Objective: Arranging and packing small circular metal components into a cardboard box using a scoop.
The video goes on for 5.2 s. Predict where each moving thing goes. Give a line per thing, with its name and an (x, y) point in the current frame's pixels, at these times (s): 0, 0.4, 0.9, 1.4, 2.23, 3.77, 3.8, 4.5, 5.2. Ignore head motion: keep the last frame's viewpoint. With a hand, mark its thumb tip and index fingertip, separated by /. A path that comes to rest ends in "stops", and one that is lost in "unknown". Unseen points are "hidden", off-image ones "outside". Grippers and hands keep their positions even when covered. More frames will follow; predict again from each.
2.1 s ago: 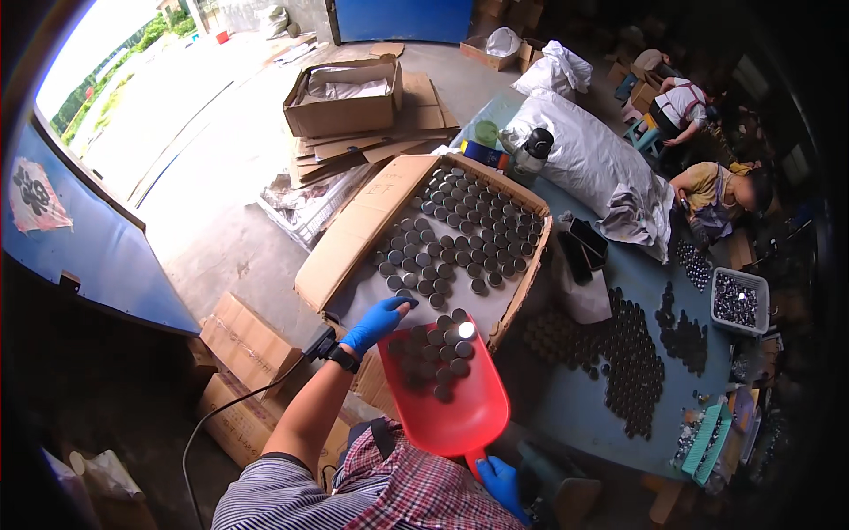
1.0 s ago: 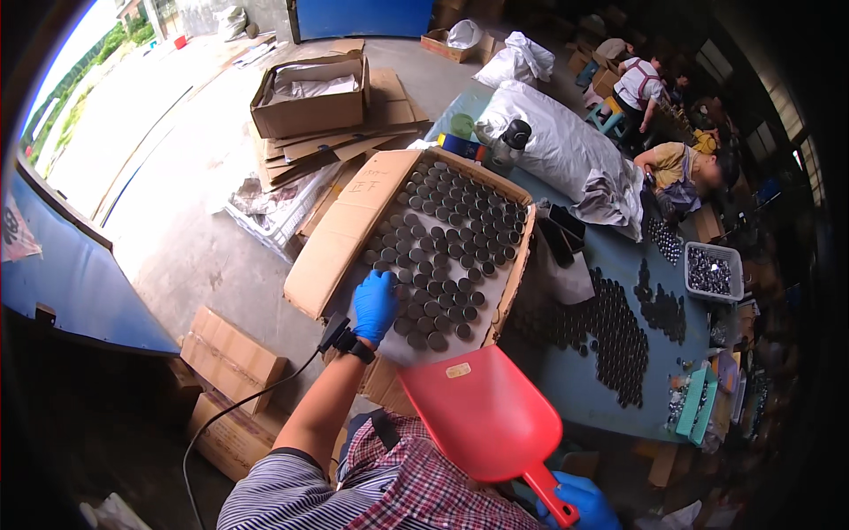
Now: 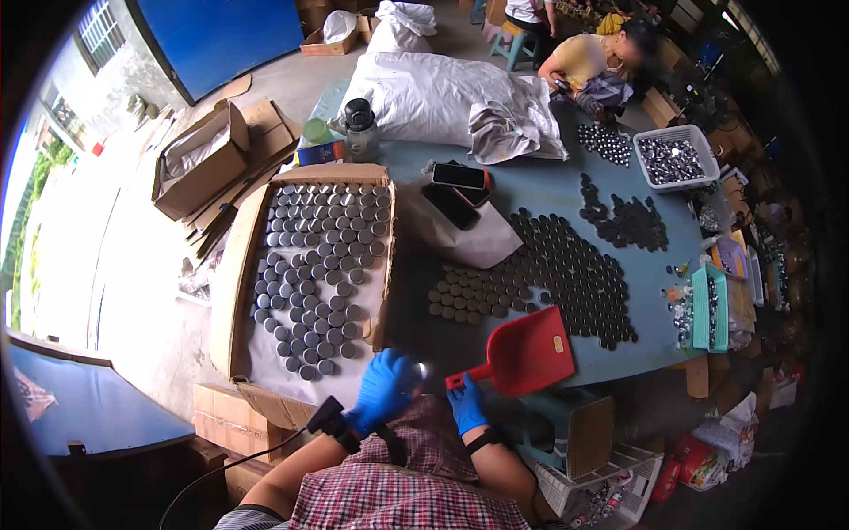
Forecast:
red plastic scoop: (525, 355) (540, 347) stops
small bunch of metal discs: hidden hidden hidden hidden (266, 370) (284, 363) (285, 364) (286, 388) (261, 384)
left hand: (418, 383)/(409, 366) (427, 347)/(431, 350) (460, 369)/(453, 352) (282, 390)/(286, 385) (289, 362)/(300, 353) (307, 364)/(322, 350) (308, 366)/(323, 350) (309, 385)/(324, 378) (267, 346)/(279, 334)
right hand: (469, 374)/(462, 374) (500, 369)/(487, 372) (499, 396)/(492, 395) (334, 396)/(333, 393) (317, 386)/(321, 370) (354, 369)/(341, 349) (355, 368)/(342, 347) (349, 392)/(338, 380) (369, 368)/(362, 359)

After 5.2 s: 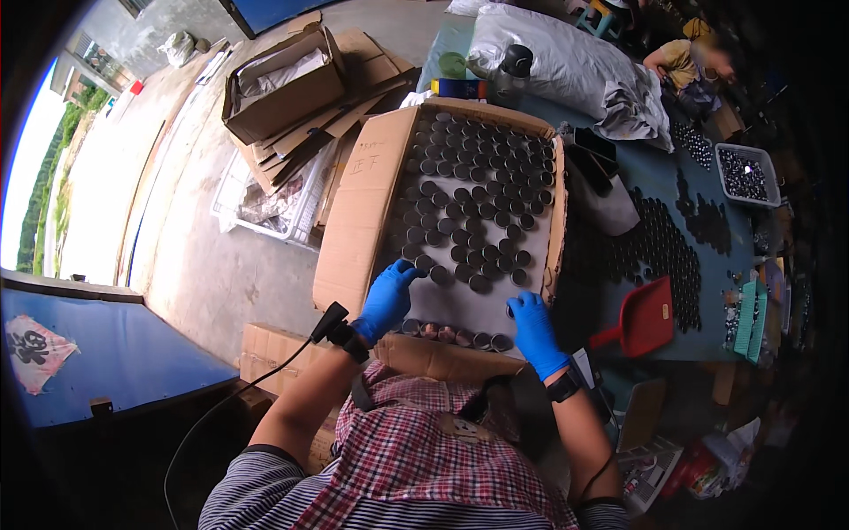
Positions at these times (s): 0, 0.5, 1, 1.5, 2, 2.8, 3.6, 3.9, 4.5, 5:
small bunch of metal discs: (435, 272) (431, 269) (428, 268) (427, 283) (415, 307) (435, 309) (435, 309) hidden hidden hidden
small bunch of metal discs: hidden hidden hidden hidden (494, 262) (488, 268) (475, 299) (482, 316) stops
left hand: (404, 288)/(424, 274) (403, 261)/(418, 256) (403, 260)/(423, 251) (414, 275)/(417, 271) (394, 306)/(420, 297) (461, 274)/(474, 259) (458, 299)/(479, 290) (457, 310)/(480, 307) (446, 309)/(472, 302) (430, 313)/(453, 305)
right hand: (517, 318)/(512, 308) (496, 315)/(493, 293) (460, 292)/(454, 265) (464, 301)/(450, 276) (443, 322)/(431, 301) (499, 290)/(504, 267) (495, 317)/(496, 296) (514, 326)/(504, 310) (522, 331)/(511, 314) (523, 316)/(520, 305)

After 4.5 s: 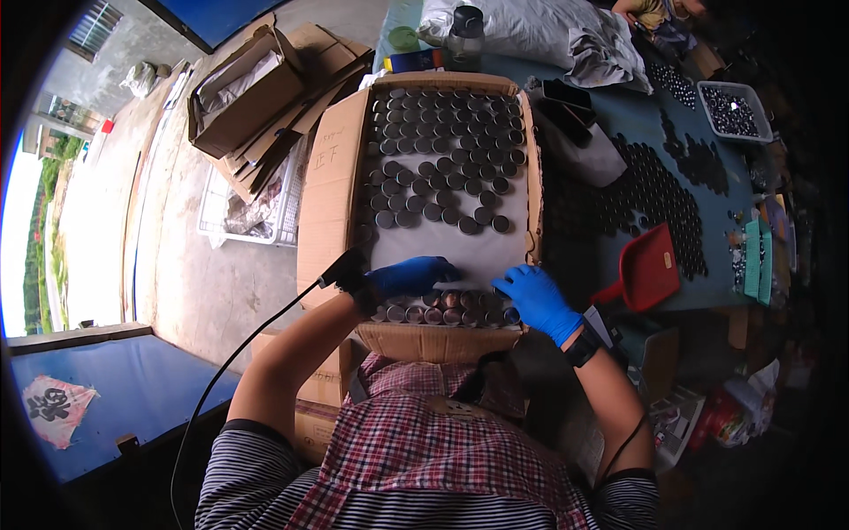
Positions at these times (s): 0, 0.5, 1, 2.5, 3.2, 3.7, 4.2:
small bunch of metal discs: hidden hidden (398, 214) (380, 228) (393, 274) (401, 282) hidden
small bunch of metal discs: hidden hidden hidden hidden (466, 220) (452, 218) (459, 248)
left hand: (433, 289)/(459, 277) (416, 295)/(439, 284) (452, 300)/(470, 286) (365, 243)/(378, 222) (379, 281)/(399, 268) (412, 256)/(433, 232) (431, 250)/(447, 240)
right hand: (515, 301)/(501, 285) (514, 285)/(509, 274) (511, 293)/(500, 277) (397, 241)/(390, 221) (421, 284)/(409, 265) (471, 239)/(473, 212) (472, 257)/(465, 245)

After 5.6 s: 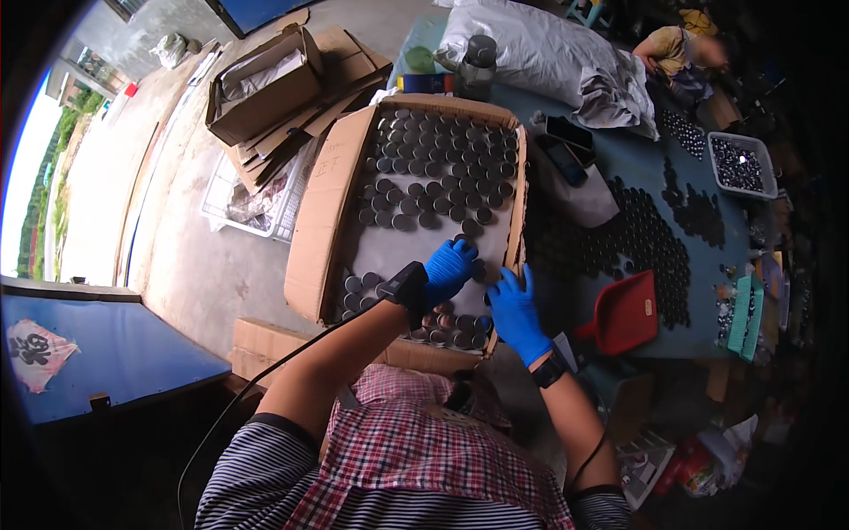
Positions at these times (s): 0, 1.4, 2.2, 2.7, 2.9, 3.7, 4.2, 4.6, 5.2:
small bunch of metal discs: (483, 281) (466, 310) hidden hidden hidden hidden hidden hidden hidden
small bunch of metal discs: hidden hidden hidden hidden hidden hidden (401, 223) (404, 224) (386, 251)
left hand: (459, 274)/(480, 265) (391, 315)/(413, 300) (398, 322)/(411, 291) (365, 302)/(376, 271) (336, 287)/(353, 264) (407, 313)/(423, 293) (396, 292)/(413, 274) (370, 228)/(384, 210) (366, 247)/(377, 241)
right hand: (494, 304)/(492, 294) (476, 367)/(478, 346) (456, 346)/(468, 311) (475, 322)/(473, 295) (482, 318)/(482, 294) (485, 317)/(482, 294) (485, 317)/(478, 292) (431, 239)/(431, 212) (405, 266)/(399, 244)

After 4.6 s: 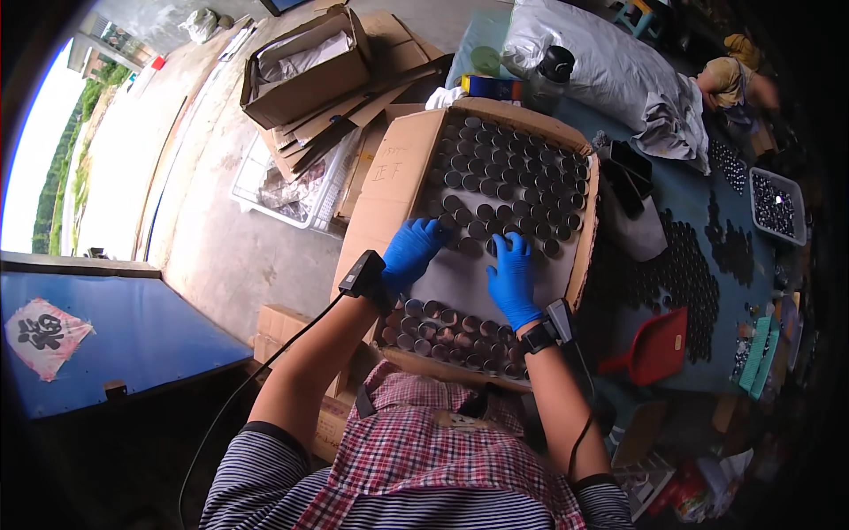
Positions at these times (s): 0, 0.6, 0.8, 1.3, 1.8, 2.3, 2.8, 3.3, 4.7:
small bunch of metal discs: (467, 245) (442, 269) (438, 277) (434, 291) (447, 298) (447, 298) hidden hidden hidden
small bunch of metal discs: hidden hidden hidden (525, 256) (512, 239) (504, 277) (507, 298) (506, 310) (484, 311)
small bunch of metal discs: hidden hidden hidden hidden hidden (454, 214) (454, 214) (454, 214) (442, 246)
left hand: (429, 245)/(447, 228) (422, 264)/(434, 258) (419, 272)/(428, 267) (412, 284)/(425, 280) (479, 249)/(490, 219) (489, 274)/(494, 260) (496, 298)/(499, 287) (478, 306)/(500, 297) (426, 242)/(444, 226)
right hand: (492, 263)/(496, 236) (461, 286)/(458, 263) (459, 288)/(453, 267) (457, 300)/(450, 282) (522, 269)/(535, 238) (516, 301)/(513, 276) (513, 313)/(516, 287) (530, 321)/(523, 302) (462, 259)/(454, 238)

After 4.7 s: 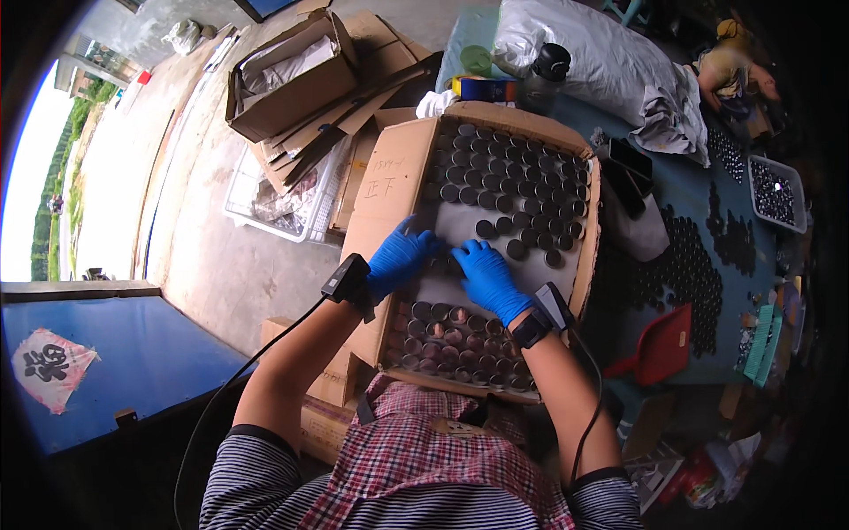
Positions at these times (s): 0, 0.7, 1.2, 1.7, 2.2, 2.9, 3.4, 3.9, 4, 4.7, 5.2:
small bunch of metal discs: (443, 262) (451, 289) (460, 298) (460, 298) (460, 298) hidden hidden hidden hidden hidden hidden
small bunch of metal discs: hidden (510, 237) (505, 235) (507, 244) (523, 287) (531, 320) (506, 313) (506, 313) (506, 313) hidden hidden
left hand: (426, 258)/(444, 241) (421, 293)/(443, 283) (461, 251)/(472, 221) (481, 241)/(498, 225) (490, 275)/(516, 268) (486, 294)/(518, 290) (431, 283)/(463, 275) (410, 294)/(422, 287) (415, 290)/(427, 285) (510, 245)/(522, 224) (523, 244)/(540, 228)
right hand: (463, 274)/(454, 253) (481, 296)/(469, 280) (534, 258)/(532, 239) (520, 267)/(517, 247) (533, 313)/(536, 295) (560, 311)/(550, 301) (539, 318)/(527, 297) (507, 305)/(500, 284) (530, 287)/(532, 267) (534, 259)/(553, 243) (534, 265)/(543, 252)

